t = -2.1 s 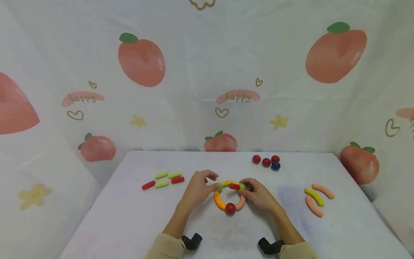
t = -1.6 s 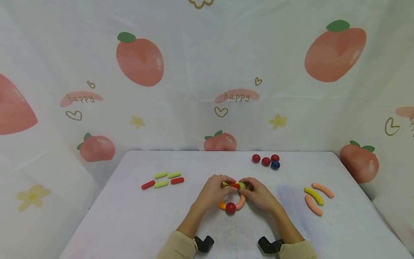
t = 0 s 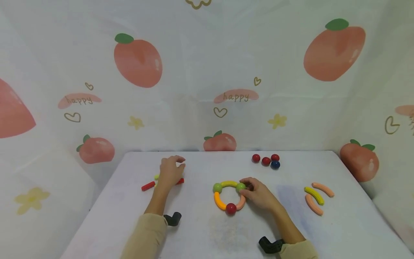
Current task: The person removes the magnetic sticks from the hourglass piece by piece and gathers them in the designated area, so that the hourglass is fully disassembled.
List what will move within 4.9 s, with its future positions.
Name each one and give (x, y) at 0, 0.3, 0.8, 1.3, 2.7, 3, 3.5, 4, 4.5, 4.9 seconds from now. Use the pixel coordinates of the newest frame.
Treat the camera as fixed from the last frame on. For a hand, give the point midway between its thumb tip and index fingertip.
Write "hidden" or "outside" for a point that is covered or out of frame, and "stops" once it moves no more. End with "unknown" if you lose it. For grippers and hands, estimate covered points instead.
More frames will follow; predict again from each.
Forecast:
pink curved magnetic stick: (243, 203) (243, 203) (244, 202) (245, 204) hidden (296, 196) stops
green magnetic ball: (241, 188) (241, 188) (239, 187) (241, 188) (241, 188) (241, 188) (242, 189) (256, 169) stops
orange curved magnetic stick: (219, 201) (219, 201) (223, 207) stops
left hand: (183, 165) (210, 179) (222, 191) (224, 194) stops
right hand: (238, 188) (243, 197) (243, 197) (243, 197) (272, 194) (238, 192) (237, 193) (252, 170) (253, 168) (232, 188)

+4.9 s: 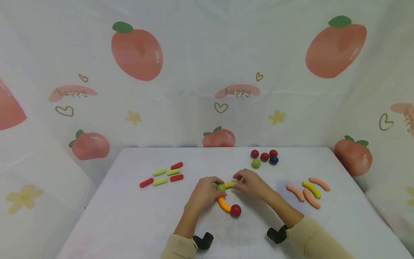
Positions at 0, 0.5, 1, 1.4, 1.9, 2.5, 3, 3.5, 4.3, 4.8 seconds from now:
yellow curved magnetic stick: (231, 184) (242, 175) (282, 190) (293, 199) stops
red magnetic ball: (235, 210) (235, 210) (235, 210) (235, 210) (239, 206) (237, 203) (256, 174) (266, 166) stops
orange curved magnetic stick: (223, 205) (223, 205) (223, 205) (223, 205) (224, 202) (225, 202) (225, 202) (225, 202) (225, 198) (241, 208)
green magnetic ball: (221, 189) (220, 189) (221, 189) (220, 189) (219, 187) (219, 186) (219, 186) (219, 186) (219, 188) (213, 173)
left hand: (224, 191) (223, 191) (223, 191) (221, 191) (221, 189) (220, 188) (220, 188) (220, 188) (220, 188) (215, 174)
right hand: (233, 184) (239, 180) (279, 193) (291, 202) (242, 208) (230, 208) (252, 178) (265, 167) (223, 203) (240, 211)

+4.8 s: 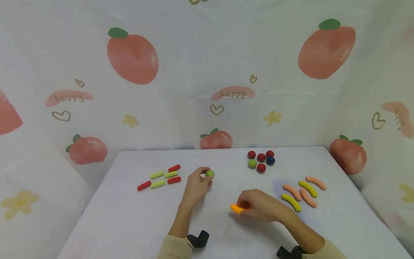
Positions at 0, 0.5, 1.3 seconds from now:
orange curved magnetic stick: (238, 209) (279, 205) (287, 212)
green magnetic ball: (210, 174) (234, 161) (243, 158)
left hand: (212, 176) (233, 162) (243, 158)
right hand: (237, 212) (278, 211) (287, 217)

